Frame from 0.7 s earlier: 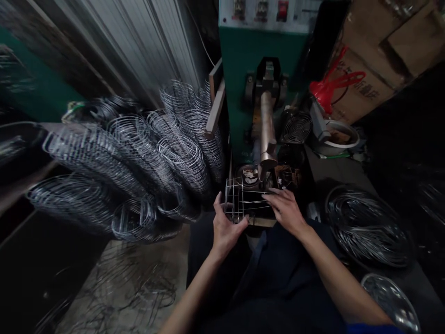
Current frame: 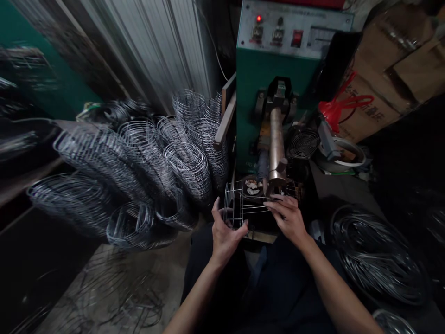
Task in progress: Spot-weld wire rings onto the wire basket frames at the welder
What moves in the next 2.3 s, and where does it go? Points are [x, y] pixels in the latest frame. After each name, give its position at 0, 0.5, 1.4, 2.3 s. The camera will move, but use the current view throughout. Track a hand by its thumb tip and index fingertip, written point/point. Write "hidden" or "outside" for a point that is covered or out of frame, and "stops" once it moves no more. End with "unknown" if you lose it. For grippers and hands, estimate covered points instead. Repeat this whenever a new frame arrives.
small wire ring: [276, 199] [276, 196] [288, 194] hidden
left hand: [246, 220]/[219, 198] [245, 217]/[219, 197] [247, 219]/[220, 196] [244, 224]/[228, 204]
right hand: [271, 207]/[264, 205] [270, 203]/[264, 202] [303, 198]/[300, 197] [291, 240]/[287, 238]

